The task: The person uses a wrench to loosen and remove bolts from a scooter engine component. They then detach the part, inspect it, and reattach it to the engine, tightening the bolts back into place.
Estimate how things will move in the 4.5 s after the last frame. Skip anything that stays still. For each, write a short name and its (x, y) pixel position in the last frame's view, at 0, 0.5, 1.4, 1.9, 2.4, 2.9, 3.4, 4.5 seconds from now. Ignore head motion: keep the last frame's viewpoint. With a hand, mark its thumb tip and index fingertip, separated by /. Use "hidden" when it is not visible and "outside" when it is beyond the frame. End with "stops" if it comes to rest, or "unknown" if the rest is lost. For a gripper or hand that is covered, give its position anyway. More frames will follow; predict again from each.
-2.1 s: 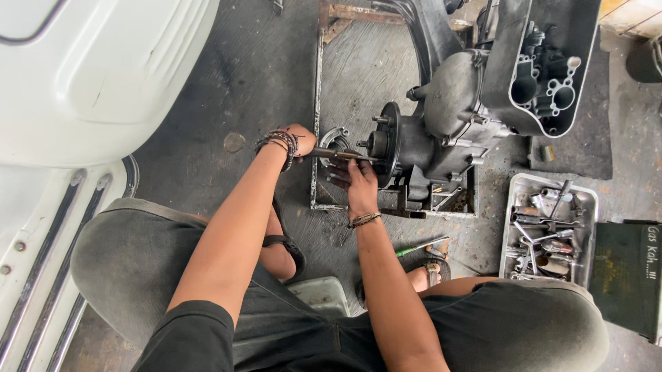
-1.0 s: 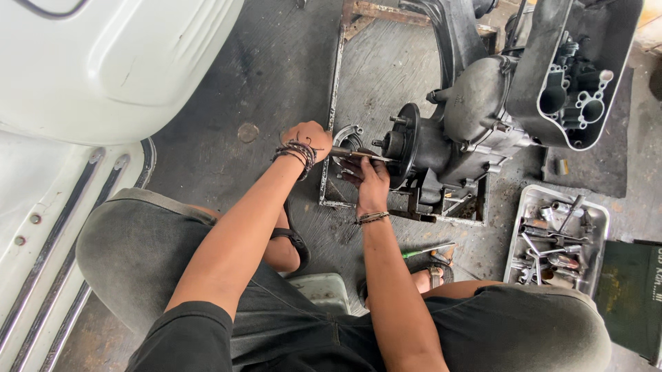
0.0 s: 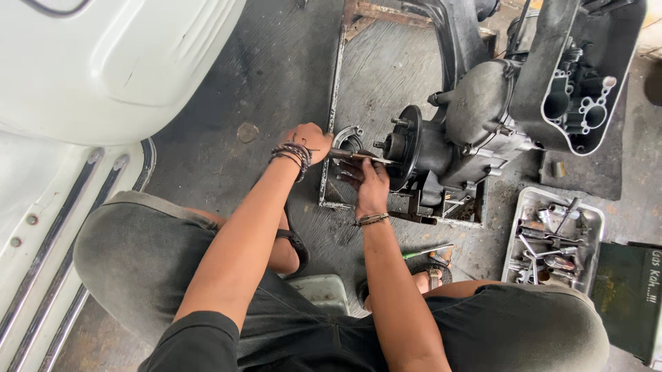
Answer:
dark-handled screwdriver: (352, 155) (353, 129) (357, 127) stops
left hand: (325, 133)/(315, 154) (329, 109)/(318, 127) (328, 107)/(320, 124) (327, 108)/(320, 124) (329, 108)/(319, 124) (329, 106)/(320, 123) (329, 110)/(321, 127) (339, 102)/(329, 122)
right hand: (366, 159)/(358, 158) (372, 131)/(370, 132) (375, 131)/(370, 131) (371, 131)/(367, 130) (372, 131)/(367, 130) (368, 130)/(364, 128) (371, 132)/(364, 131) (364, 134)/(359, 131)

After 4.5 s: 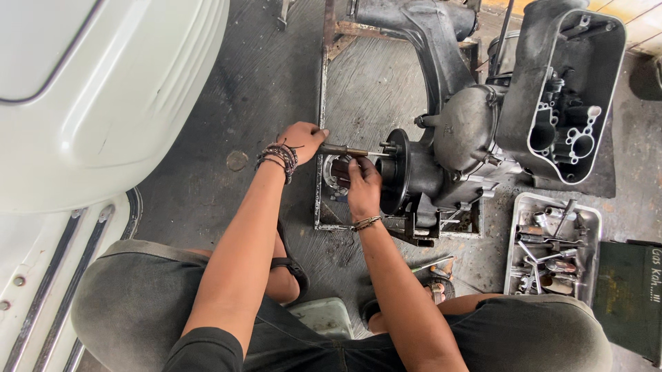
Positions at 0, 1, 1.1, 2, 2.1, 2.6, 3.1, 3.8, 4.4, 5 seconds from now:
dark-handled screwdriver: (346, 151) (351, 155) (353, 155) (351, 156) (348, 157) (351, 154) (335, 167) (340, 237) (368, 253) (364, 261)
left hand: (325, 128)/(317, 149) (326, 133)/(312, 159) (333, 135)/(317, 158) (336, 131)/(318, 152) (334, 136)/(317, 157) (335, 132)/(314, 153) (311, 145)/(297, 165) (317, 203)/(309, 208) (337, 187)/(335, 177) (339, 187)/(340, 180)
right hand: (353, 159)/(348, 155) (355, 159)/(347, 158) (354, 158)/(346, 158) (358, 163)/(354, 156) (362, 164)/(357, 158) (363, 163)/(359, 154) (347, 168)/(344, 163) (354, 218)/(356, 219) (369, 225)/(374, 233) (369, 233)/(373, 239)

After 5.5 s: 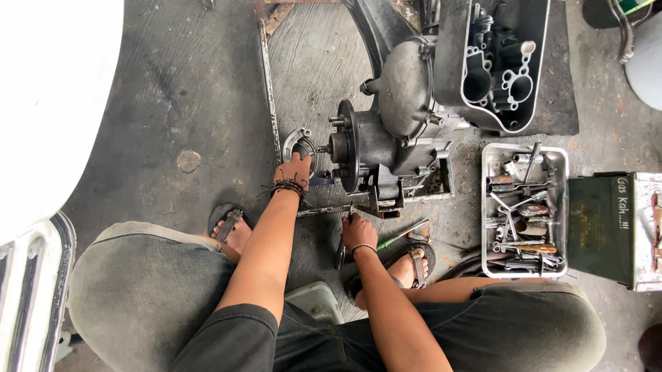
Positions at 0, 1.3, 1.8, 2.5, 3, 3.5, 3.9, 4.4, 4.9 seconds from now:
curved metal brake shoe: (291, 142) (278, 163) (262, 181) (295, 175) (352, 237) (379, 127) (331, 37) outside outside
curved metal brake shoe: (307, 148) (302, 171) (287, 188) (318, 169) (312, 222) (345, 90) (353, 60) (354, 44) (365, 43)
left hand: (303, 176)/(305, 159) (314, 176)/(301, 171) (301, 201)/(289, 184) (312, 189)/(315, 171) (356, 219)/(330, 166) (351, 89)/(323, 75) (313, 60)/(299, 50) (258, 31)/(271, 8) (286, 62)/(287, 23)
right hand: (344, 219)/(351, 224) (310, 198)/(313, 200) (301, 170)/(278, 177) (317, 154)/(324, 143) (353, 133)/(351, 125) (364, 69)/(361, 61) (343, 59)/(344, 52) (351, 73)/(366, 68) (336, 106)/(339, 91)

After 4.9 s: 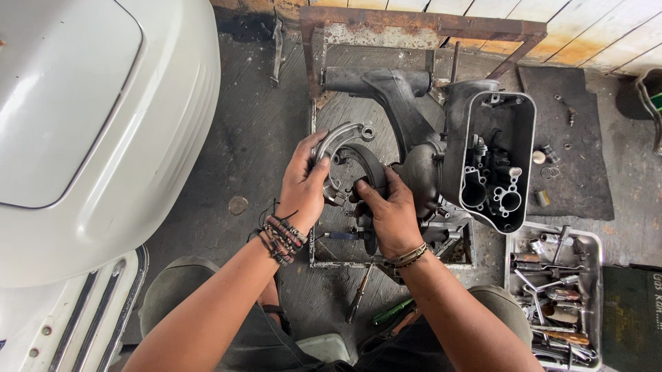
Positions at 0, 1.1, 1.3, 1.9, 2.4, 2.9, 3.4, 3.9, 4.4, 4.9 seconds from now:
curved metal brake shoe: (329, 143) (344, 159) (346, 159) (338, 167) (336, 168) (332, 170) (331, 168) (333, 166) (336, 170) (332, 167)
curved metal brake shoe: (370, 163) (371, 178) (373, 178) (370, 183) (365, 183) (360, 183) (363, 180) (372, 177) (363, 183) (361, 184)
left hand: (322, 153)/(326, 126) (338, 186)/(338, 155) (339, 185)/(341, 154) (343, 191)/(334, 159) (337, 193)/(331, 160) (333, 189)/(327, 159) (332, 184)/(328, 152) (351, 194)/(328, 146) (348, 195)/(334, 141) (338, 195)/(331, 139)
right hand: (357, 182)/(361, 170) (353, 193)/(366, 168) (353, 193)/(366, 169) (351, 195)/(362, 173) (348, 190)/(355, 180) (347, 189)/(350, 180) (353, 190)/(361, 186) (361, 188)/(372, 187) (357, 184)/(363, 185) (350, 191)/(357, 193)

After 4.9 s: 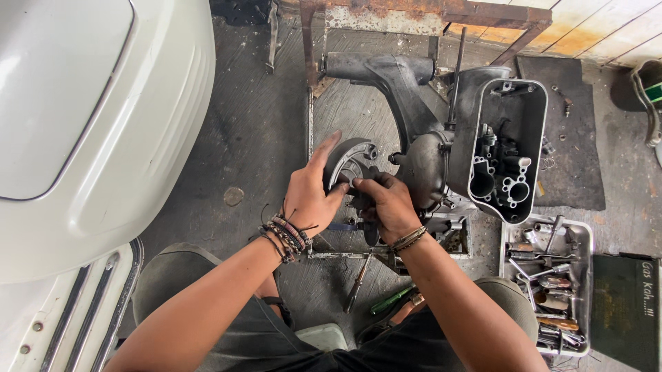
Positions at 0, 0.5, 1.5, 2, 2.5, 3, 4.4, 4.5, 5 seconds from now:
curved metal brake shoe: (338, 155) (330, 156) (324, 148) (328, 143) (338, 143) (333, 153) (314, 123) (313, 123) (340, 145)
curved metal brake shoe: (364, 174) (362, 177) (371, 161) (378, 146) (389, 147) (375, 162) (401, 154) (404, 153) (412, 146)
left hand: (344, 184)/(338, 126) (334, 181)/(324, 132) (330, 171)/(314, 138) (343, 172)/(321, 125) (345, 172)/(332, 123) (347, 168)/(332, 120) (300, 142)/(310, 126) (302, 142)/(312, 133) (349, 178)/(331, 153)
right hand: (354, 181)/(360, 182) (344, 184)/(355, 181) (342, 185)/(367, 182) (350, 182)/(373, 174) (361, 175)/(370, 167) (359, 182)/(375, 176) (366, 183)/(381, 176) (364, 180)/(380, 173) (370, 175)/(386, 168)

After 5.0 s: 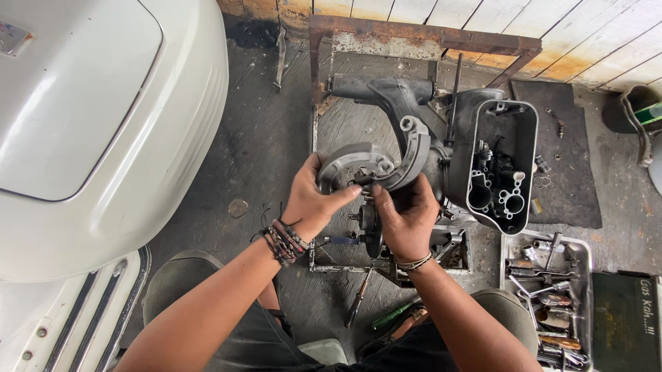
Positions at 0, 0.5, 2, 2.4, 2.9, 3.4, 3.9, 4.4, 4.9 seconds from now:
curved metal brake shoe: (346, 158) (354, 180) (338, 158) (344, 154) (343, 153) (344, 157) (344, 158) (334, 147) (336, 145)
curved metal brake shoe: (415, 160) (407, 156) (397, 164) (395, 164) (396, 160) (397, 165) (394, 169) stops
left hand: (355, 189)/(338, 166) (355, 182)/(342, 182) (337, 165)/(325, 173) (341, 163)/(328, 165) (345, 166)/(333, 166) (347, 172)/(339, 170) (346, 174)/(338, 172) (326, 156)/(332, 169) (325, 157)/(328, 170)
right hand: (375, 187)/(391, 180) (367, 195)/(383, 186) (360, 198)/(374, 185) (360, 199)/(373, 185) (366, 194)/(378, 183) (371, 191)/(382, 180) (381, 194)/(386, 182) (370, 184)/(392, 174) (364, 186)/(382, 176)

